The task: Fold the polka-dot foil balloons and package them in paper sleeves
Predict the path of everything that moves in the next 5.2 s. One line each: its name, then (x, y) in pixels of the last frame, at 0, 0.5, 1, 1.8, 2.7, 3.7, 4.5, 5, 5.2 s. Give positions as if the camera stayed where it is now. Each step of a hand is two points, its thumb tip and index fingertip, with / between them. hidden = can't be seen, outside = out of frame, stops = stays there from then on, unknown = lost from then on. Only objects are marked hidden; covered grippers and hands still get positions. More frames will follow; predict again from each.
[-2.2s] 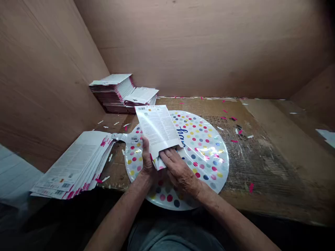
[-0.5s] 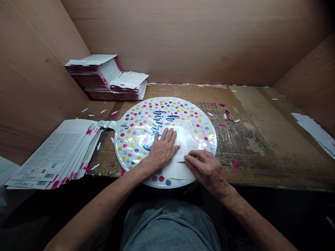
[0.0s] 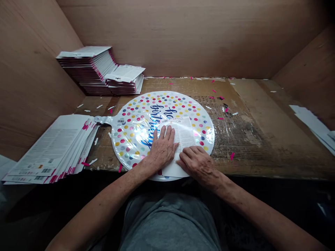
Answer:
white printed paper sleeve: (178, 145) (178, 149) (181, 150) (181, 141) (155, 116) (76, 46) (80, 51) stops
polka-dot foil balloon: (163, 132) (163, 132) (163, 132) (163, 132) (163, 132) (163, 132) (163, 132) (154, 130) (151, 130)
left hand: (178, 143)/(176, 130) (179, 147)/(177, 133) (181, 148)/(182, 135) (176, 164)/(174, 166) (151, 128)/(151, 129) (70, 46)/(58, 44) (128, 131)/(123, 124) (141, 154)/(140, 144) (113, 135)/(121, 136)
right hand: (179, 160)/(183, 161) (180, 164)/(180, 164) (180, 164)/(184, 165) (190, 161)/(190, 162) (157, 135)/(159, 137) unknown

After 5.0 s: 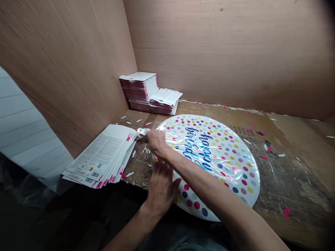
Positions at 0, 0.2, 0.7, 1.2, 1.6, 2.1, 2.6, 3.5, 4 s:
polka-dot foil balloon: (203, 159) (205, 159) (205, 160) (210, 166) (211, 166) (209, 167) (206, 167) (210, 162) (216, 157)
left hand: (180, 178)/(179, 166) (161, 154)/(164, 155) (155, 140)/(155, 141) (195, 167)/(182, 170) (220, 169)/(208, 153) (194, 186)/(183, 167) (168, 136)/(164, 134) (187, 186)/(180, 198) (211, 174)/(191, 184)
right hand: (148, 140)/(147, 139) (155, 133)/(157, 139) (159, 137)/(158, 138) (203, 130)/(205, 133) (223, 136)/(224, 140) (190, 112)/(188, 115) (202, 116)/(204, 113) (221, 144)/(206, 135) (229, 192)/(249, 174)

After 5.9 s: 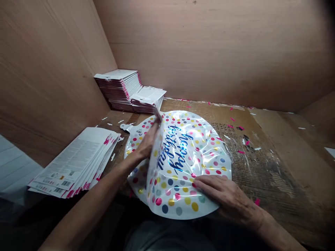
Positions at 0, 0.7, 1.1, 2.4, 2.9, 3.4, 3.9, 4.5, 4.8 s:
polka-dot foil balloon: (186, 164) (189, 163) (190, 165) (193, 131) (192, 147) (194, 131) (194, 130) (228, 143) (185, 162)
left hand: (161, 128)/(162, 119) (194, 150)/(190, 142) (181, 201)/(171, 171) unknown
right hand: (209, 198)/(194, 184) (192, 143)/(186, 132) (171, 126)/(171, 120) (194, 121)/(202, 125) (213, 147)/(209, 151) (203, 120)/(205, 124) (210, 139)/(214, 130) (223, 159)/(219, 160) (188, 175)/(188, 152)

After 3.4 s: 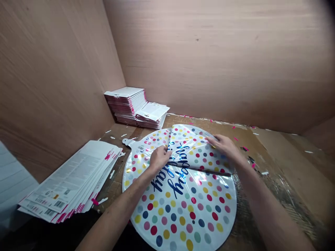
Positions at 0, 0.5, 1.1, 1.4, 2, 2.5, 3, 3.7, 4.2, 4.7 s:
polka-dot foil balloon: (198, 150) (198, 149) (235, 166) (189, 185) (171, 169) (168, 166) (168, 172) (172, 158) (168, 189) (175, 191)
left hand: (171, 152)/(169, 151) (182, 153)/(178, 141) (182, 147)/(175, 140) (183, 184)/(190, 173) (153, 180)/(153, 186) (159, 176)/(157, 161) (152, 176)/(166, 175) (162, 156)/(158, 156) (156, 166)/(153, 161) (99, 166)/(95, 170)
right hand: (207, 139)/(209, 143) (216, 160)/(219, 150) (230, 183)/(226, 184) (193, 202)/(192, 174) (183, 172)/(184, 178) (170, 168)/(174, 163) (180, 190)/(170, 186) (172, 153)/(176, 149) (166, 176)/(174, 179) (174, 179)/(183, 183)

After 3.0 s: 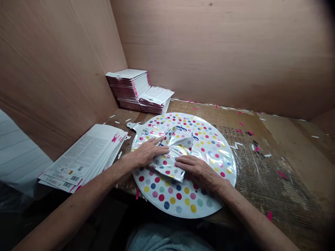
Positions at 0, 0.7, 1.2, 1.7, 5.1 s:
polka-dot foil balloon: (173, 153) (175, 142) (173, 167) (180, 170) hidden
white printed paper sleeve: (79, 155) (79, 155) (79, 155) (82, 157) (192, 154)
left hand: (157, 157)/(170, 156) (166, 139)/(162, 140) (161, 147)/(157, 143) (105, 148)/(102, 152) (175, 146)/(191, 151)
right hand: (184, 168)/(175, 166) (175, 136)/(180, 133) (170, 156)/(178, 159) (179, 158)/(187, 163) unknown

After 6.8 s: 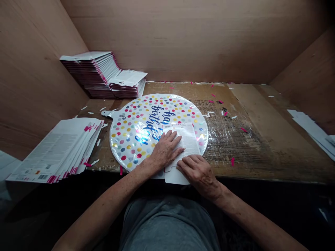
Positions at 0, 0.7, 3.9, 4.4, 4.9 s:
white printed paper sleeve: (181, 152) (181, 152) (118, 76) stops
polka-dot foil balloon: (159, 132) (159, 132) (163, 134) (137, 130) (164, 136)
right hand: (177, 165)/(178, 166) (191, 178)/(197, 180) (107, 128)/(112, 128) unknown

